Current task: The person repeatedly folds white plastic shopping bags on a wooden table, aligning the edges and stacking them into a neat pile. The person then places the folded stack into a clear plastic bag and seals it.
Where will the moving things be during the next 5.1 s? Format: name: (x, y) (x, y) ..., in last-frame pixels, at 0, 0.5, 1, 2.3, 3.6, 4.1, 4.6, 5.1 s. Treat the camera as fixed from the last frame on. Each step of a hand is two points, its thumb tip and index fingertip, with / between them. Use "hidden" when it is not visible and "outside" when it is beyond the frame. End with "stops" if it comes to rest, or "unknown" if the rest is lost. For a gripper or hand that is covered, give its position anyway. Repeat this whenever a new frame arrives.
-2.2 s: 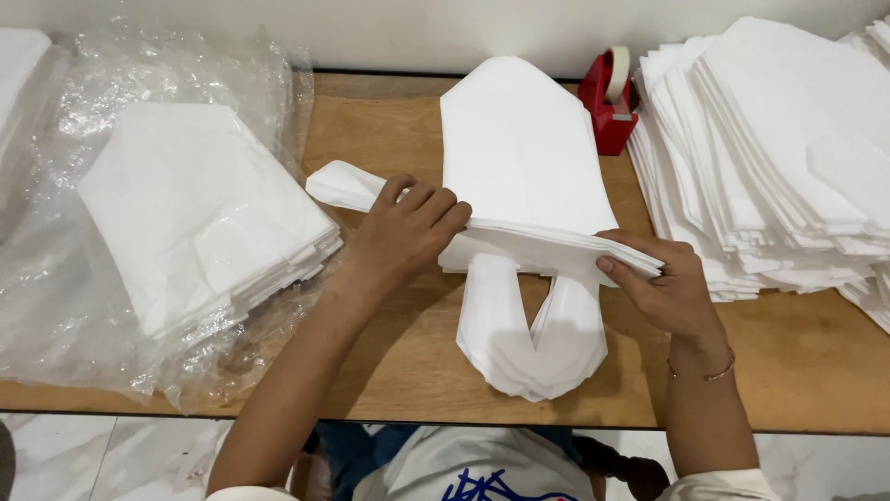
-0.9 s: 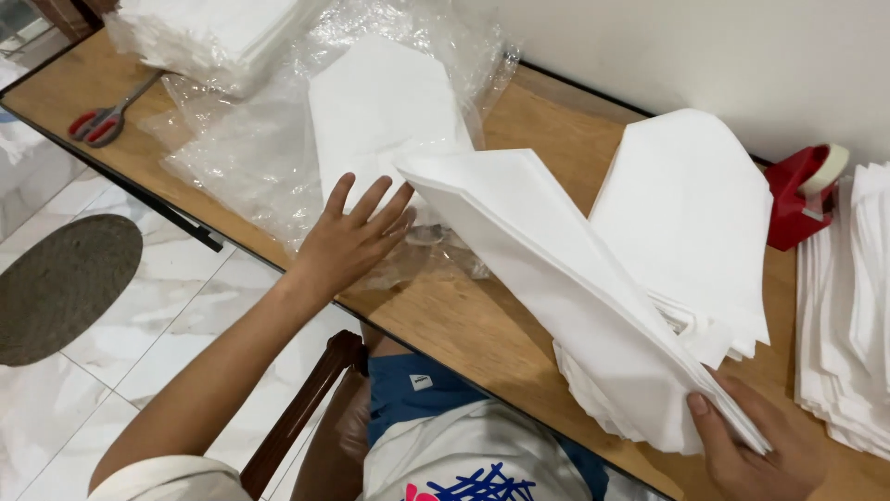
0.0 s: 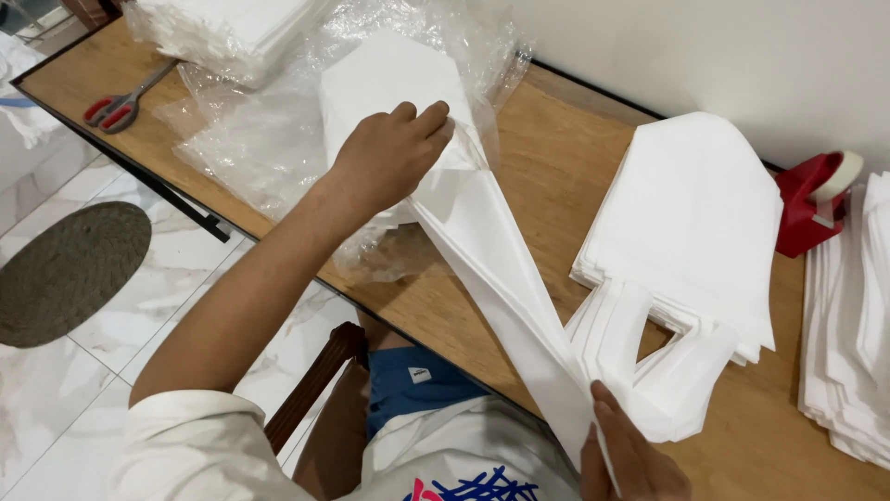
bundle of white shopping bags: (498, 285) (450, 212) (425, 170) (413, 171) (402, 124) (399, 118) (398, 113) (409, 126)
left hand: (400, 145)/(435, 128) (452, 163)/(449, 133) (444, 231)/(448, 197) (331, 230)/(330, 230) (416, 256)/(405, 225) (421, 237)/(404, 186) (417, 240)/(402, 186) (472, 302)/(463, 253)
right hand: (599, 427)/(598, 403) (488, 314)/(482, 288) (435, 255)/(470, 204) (424, 265)/(406, 230) (423, 245)/(427, 194) (428, 228)/(428, 182) (423, 224)/(424, 180) (477, 306)/(459, 260)

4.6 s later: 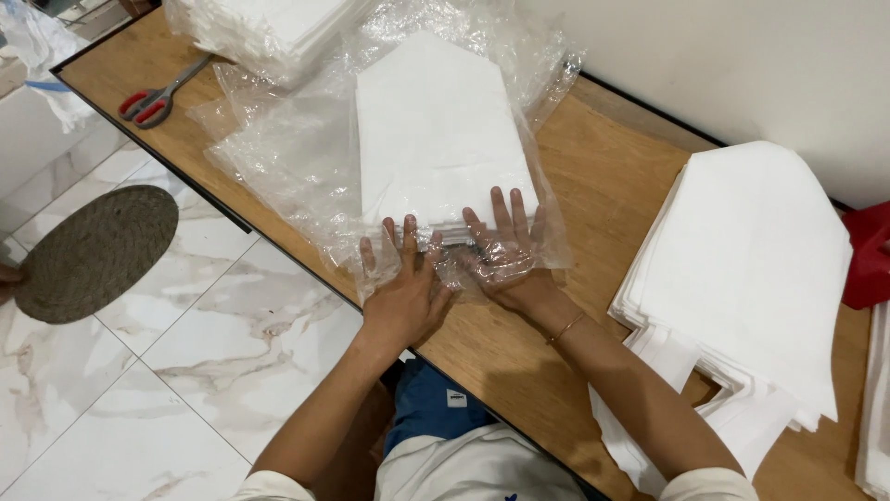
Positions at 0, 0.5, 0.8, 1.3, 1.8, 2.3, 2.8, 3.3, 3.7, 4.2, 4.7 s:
bundle of white shopping bags: hidden hidden (749, 282) (749, 282) (757, 283) (762, 280) (779, 281) (821, 278) (856, 281) (829, 273) outside
left hand: (456, 284)/(444, 222) (508, 349)/(501, 294) (649, 401)/(663, 355) (693, 355)/(696, 307) (658, 340)/(690, 311) (672, 312)/(702, 303) (691, 299)/(722, 291) (756, 279)/(783, 271) (837, 314)/(884, 256) (799, 293)/(782, 300) (869, 380)/outside
right hand: (459, 256)/(463, 210) (516, 360)/(499, 306) (785, 358)/(785, 333) (783, 382)/(805, 361) (792, 392)/(800, 363) (786, 398)/(801, 364) (832, 425)/(866, 382) outside outside outside outside

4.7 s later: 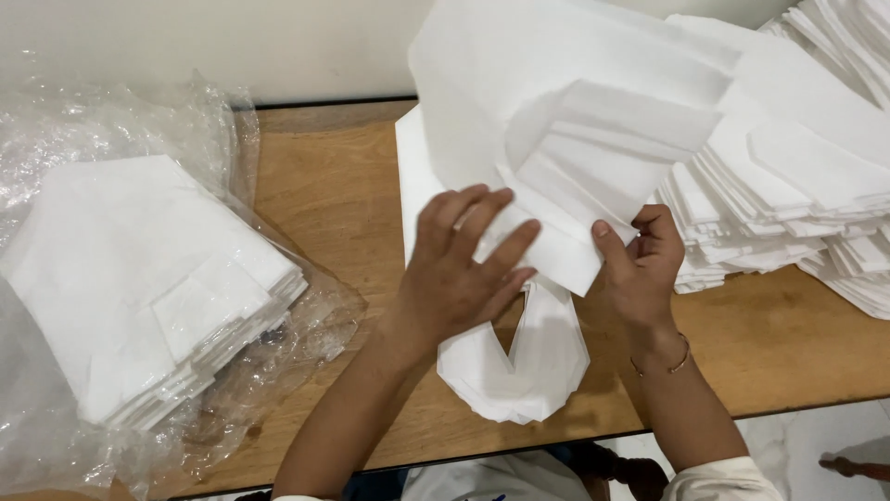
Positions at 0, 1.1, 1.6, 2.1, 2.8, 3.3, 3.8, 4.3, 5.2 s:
bundle of white shopping bags: (563, 132) (492, 186) (479, 178) (464, 183) (490, 177) (508, 197) (473, 213) (483, 219) (361, 293)
left hand: (535, 262)/(538, 224) (477, 284)/(517, 266) (512, 235)/(522, 238) (510, 242)/(526, 198) (458, 216)/(464, 214) (457, 211)/(457, 215) (479, 221)/(473, 222) (441, 245)/(465, 167) (218, 273)/(232, 269)
right hand: (600, 232)/(618, 228) (565, 215)/(580, 187) (538, 261)/(529, 222) (544, 261)/(538, 237) (588, 241)/(601, 206) (609, 219)/(609, 191) (525, 355)/(523, 246) (601, 270)/(605, 250) (511, 343)/(489, 301)

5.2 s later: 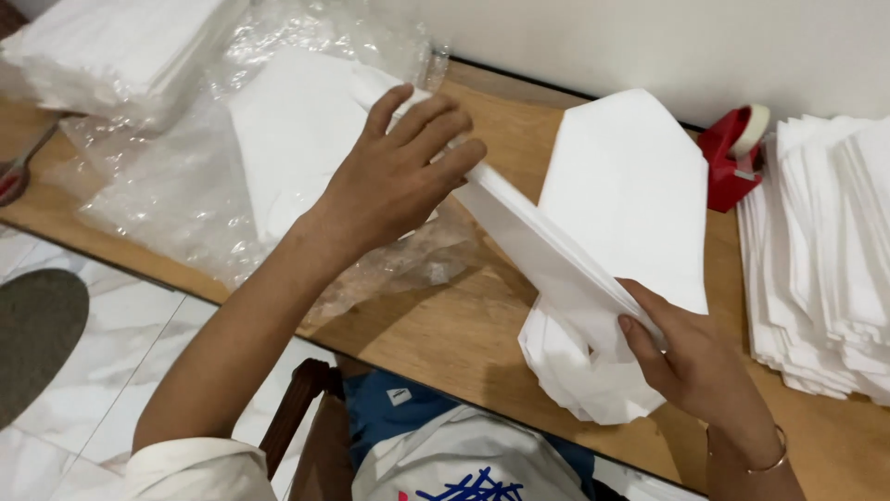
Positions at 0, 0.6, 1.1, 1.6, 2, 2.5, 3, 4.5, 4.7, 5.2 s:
bundle of white shopping bags: (515, 230) (511, 304) (460, 318) (396, 241) (363, 201) (373, 224) (374, 219) (333, 154) (332, 151) (324, 144)
left hand: (442, 155)/(466, 152) (340, 262)/(353, 239) (311, 174)/(347, 147) (328, 184)/(354, 153) (370, 241)/(371, 204) (364, 352)/(348, 313) (281, 305)/(277, 255) (393, 312)/(380, 281) (395, 297)/(367, 258) (385, 293)/(362, 257)
right hand: (632, 329)/(625, 285) (655, 426)/(650, 372) (573, 433)/(557, 369) (451, 360)/(435, 319) (375, 288)/(396, 221) (441, 282)/(457, 242) (414, 332)/(383, 302) (369, 260)/(346, 208) (370, 230)/(342, 199) (372, 265)/(363, 213)

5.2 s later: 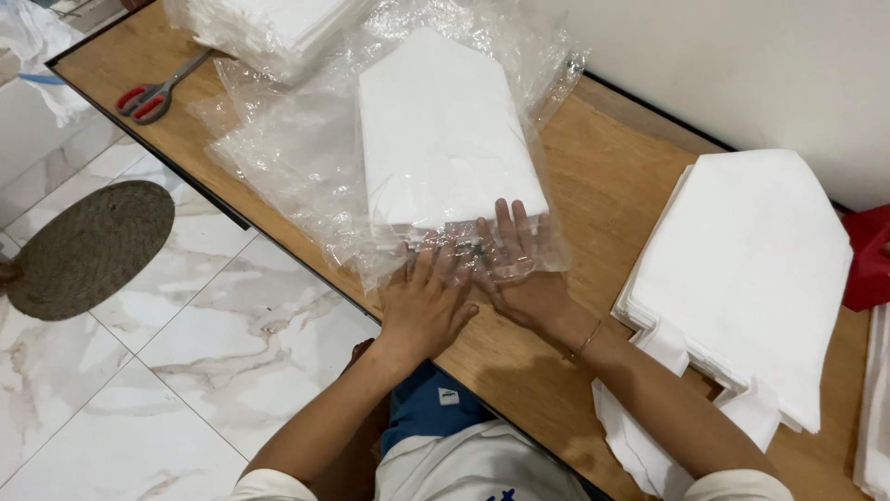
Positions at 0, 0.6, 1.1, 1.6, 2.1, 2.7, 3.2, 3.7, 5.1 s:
bundle of white shopping bags: hidden hidden (742, 279) (742, 279) (740, 282) (784, 284) (813, 271) (782, 263) (749, 269)
left hand: (480, 306)/(464, 263) (481, 310)/(463, 255) (625, 408)/(656, 354) (662, 349)/(682, 307) (640, 320)/(669, 314) (731, 294)/(760, 291) (854, 331)/(889, 307) (849, 311)/(843, 322) (717, 331)/(759, 341)
right hand: (469, 272)/(474, 218) (458, 291)/(464, 246) (694, 378)/(699, 332) (786, 402)/(803, 376) (783, 416)/(799, 381) (887, 437)/outside outside (846, 381)/(857, 365) (875, 370)/outside

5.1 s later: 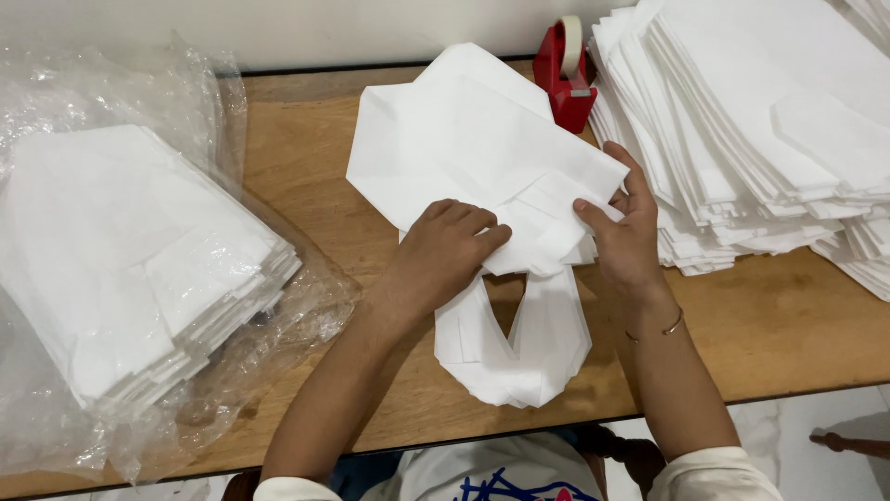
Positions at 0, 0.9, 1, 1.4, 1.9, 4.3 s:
bundle of white shopping bags: (480, 170) (434, 198) (442, 200) (485, 213) (460, 203) (380, 344)
clear plastic packing bag: (153, 276) (153, 276) (153, 276) (153, 276) (153, 276) (103, 298)
left hand: (474, 252)/(505, 236) (499, 251)/(511, 192) (485, 246)/(489, 190) (438, 214)/(426, 178) (411, 190)/(403, 179) (189, 294)/(154, 274)
right hand: (581, 201)/(613, 146) (532, 256)/(533, 223) (543, 249)/(543, 222) (604, 221)/(622, 194) (581, 234)/(592, 200) (512, 455)/(488, 401)

